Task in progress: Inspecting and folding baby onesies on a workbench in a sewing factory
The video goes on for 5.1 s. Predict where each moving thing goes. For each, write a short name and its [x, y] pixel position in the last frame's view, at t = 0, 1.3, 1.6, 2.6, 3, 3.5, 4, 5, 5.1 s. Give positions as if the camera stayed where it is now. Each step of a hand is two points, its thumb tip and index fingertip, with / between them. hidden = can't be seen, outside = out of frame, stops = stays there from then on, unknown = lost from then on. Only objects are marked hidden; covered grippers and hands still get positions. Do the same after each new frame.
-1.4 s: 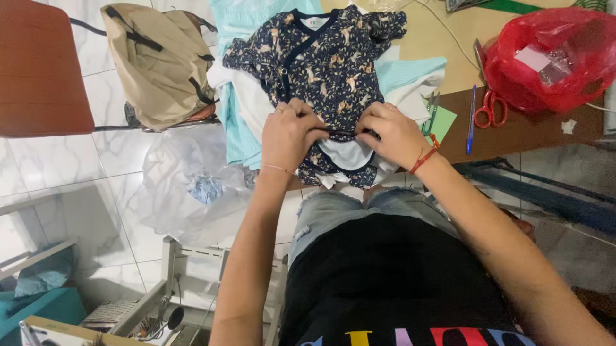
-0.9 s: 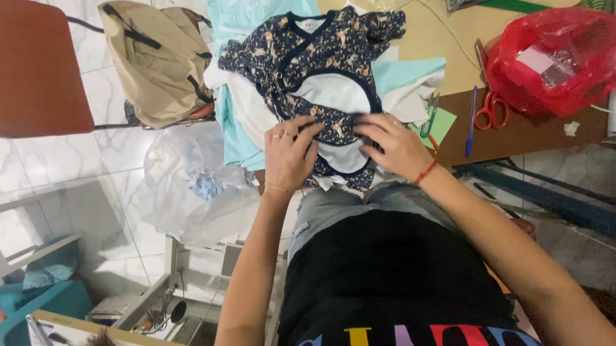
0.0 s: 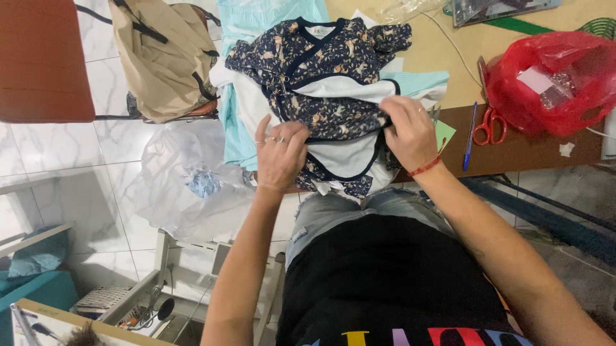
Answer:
navy animal-print baby onesie: [325, 96] [325, 94] [327, 97] [328, 97] [327, 96] [328, 95] [334, 97] [593, 300] [592, 320]
left hand: [302, 134]/[309, 131] [283, 141]/[290, 138] [291, 145]/[288, 134] [328, 159]/[335, 154] [344, 176]/[343, 152] [313, 156]/[317, 150] [310, 132]/[311, 136] [573, 248]/[548, 247] [582, 307]/[563, 289]
right hand: [389, 116]/[379, 105] [367, 173]/[355, 163] [369, 167]/[362, 165] [368, 170]/[367, 166] [365, 162]/[365, 159] [374, 151]/[371, 152] [390, 117]/[391, 118] outside outside

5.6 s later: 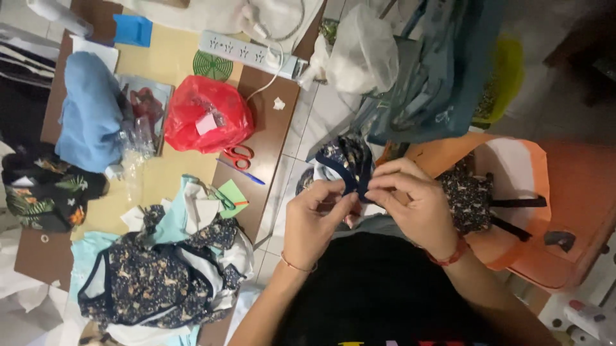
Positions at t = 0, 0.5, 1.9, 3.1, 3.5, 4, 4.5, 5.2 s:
navy animal-print baby onesie: [341, 171] [341, 166] [352, 180] [357, 183] [357, 181] [360, 180] [353, 183] [349, 185]
left hand: [365, 200]/[357, 194] [344, 195]/[344, 184] [336, 189]/[335, 184] [339, 193]/[341, 190] [339, 192]/[341, 188] [343, 190]/[344, 186] [343, 194]/[339, 189] [336, 195]/[335, 190]
right hand: [367, 184]/[366, 181] [354, 177]/[346, 179] [401, 149]/[390, 151] [470, 97]/[463, 103] [471, 101]/[463, 106] [485, 91]/[479, 107] [419, 109]/[423, 129] [394, 153]/[386, 153]

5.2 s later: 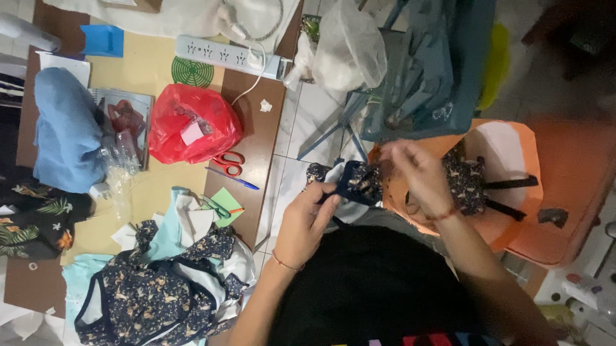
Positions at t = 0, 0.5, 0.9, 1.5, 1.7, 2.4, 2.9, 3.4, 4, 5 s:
navy animal-print baby onesie: [350, 185] [355, 189] [355, 196] [357, 203] [358, 201] [359, 184] [369, 181] [370, 181] [367, 179] [369, 153]
left hand: [339, 196]/[337, 191] [342, 205]/[343, 199] [334, 210]/[335, 205] [343, 221]/[344, 217] [343, 219]/[345, 215] [383, 212]/[379, 198] [382, 198]/[380, 187] [386, 203]/[383, 193] [390, 209]/[378, 193] [367, 135]/[365, 139]
right hand: [391, 147]/[383, 147] [391, 180]/[390, 176] [424, 190]/[435, 197] [433, 211]/[414, 203] [423, 209]/[431, 199] [383, 203]/[382, 188] [390, 201]/[396, 182] [391, 191]/[390, 187] [391, 199]/[391, 199] [405, 140]/[398, 133]

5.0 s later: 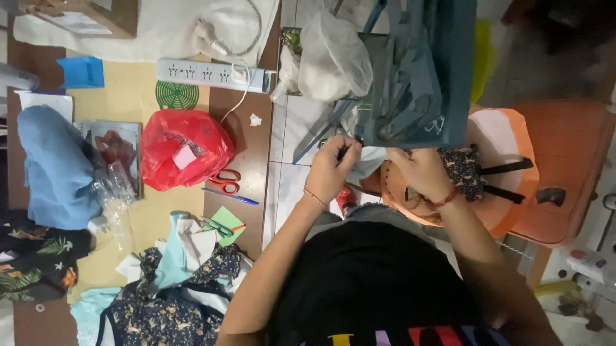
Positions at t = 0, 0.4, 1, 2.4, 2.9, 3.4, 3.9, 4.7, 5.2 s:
navy animal-print baby onesie: [364, 161] [357, 154] [327, 124] [378, 207] [356, 161] [352, 196] [347, 178] [359, 175] [359, 174]
left hand: [359, 146]/[358, 149] [356, 140]/[355, 143] [356, 143]/[354, 143] [383, 186]/[380, 181] [377, 191]/[374, 186] [378, 192]/[373, 187] [370, 192]/[369, 187] [382, 191]/[378, 186] [384, 191]/[380, 186]
right hand: [397, 144]/[390, 137] [383, 130]/[381, 121] [382, 133]/[385, 116] [428, 134]/[423, 140] [436, 27]/[425, 31] [447, 52]/[448, 69] [455, 34]/[453, 57] [404, 124]/[400, 114] [439, 89]/[441, 84]

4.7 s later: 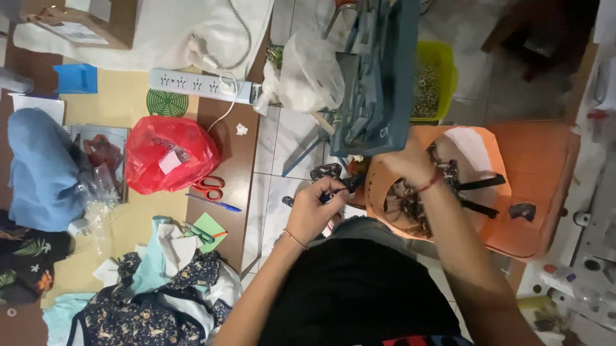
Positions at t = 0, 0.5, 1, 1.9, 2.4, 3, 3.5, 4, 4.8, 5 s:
navy animal-print baby onesie: [332, 183] [331, 181] [325, 181] [318, 179] [316, 158] [299, 153] [332, 165] [304, 151] [314, 205] [298, 202]
left hand: [353, 197]/[350, 193] [353, 197]/[350, 193] [346, 189]/[343, 185] [343, 186]/[346, 182] [335, 154]/[334, 155] [333, 152]/[333, 152] [331, 155]/[332, 156] [331, 167]/[333, 161] [315, 215]/[318, 222] [298, 210]/[303, 213]
right hand: [380, 138]/[376, 130] [412, 107]/[413, 103] [390, 124]/[385, 127] [356, 152]/[351, 139] [346, 141]/[350, 135] [351, 146]/[356, 137] [353, 146]/[358, 131] [349, 162]/[352, 155] [397, 101]/[398, 93] [393, 107]/[393, 97]

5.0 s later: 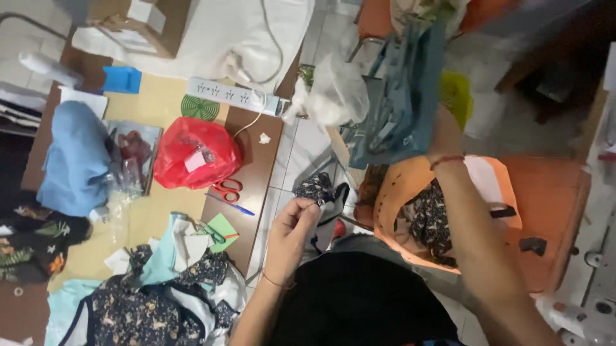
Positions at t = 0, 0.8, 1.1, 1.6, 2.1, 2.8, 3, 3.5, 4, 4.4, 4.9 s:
navy animal-print baby onesie: [316, 200] [332, 203] [333, 202] [331, 198] [325, 196] [319, 200] [318, 204] [287, 219] [206, 331] outside outside
left hand: [315, 207]/[320, 211] [318, 198]/[322, 199] [320, 193]/[323, 195] [321, 192]/[325, 194] [318, 192]/[322, 194] [311, 193]/[315, 195] [311, 195]/[314, 197] [309, 234]/[308, 223] [200, 339]/[198, 341] outside outside
right hand: [409, 127]/[409, 118] [390, 156]/[387, 148] [431, 122]/[430, 119] [432, 124]/[431, 122] [444, 118]/[444, 115] [356, 156]/[361, 147] [357, 159]/[363, 147] [311, 249]/[319, 242] [225, 277]/[187, 297] outside [122, 315]/[117, 297]

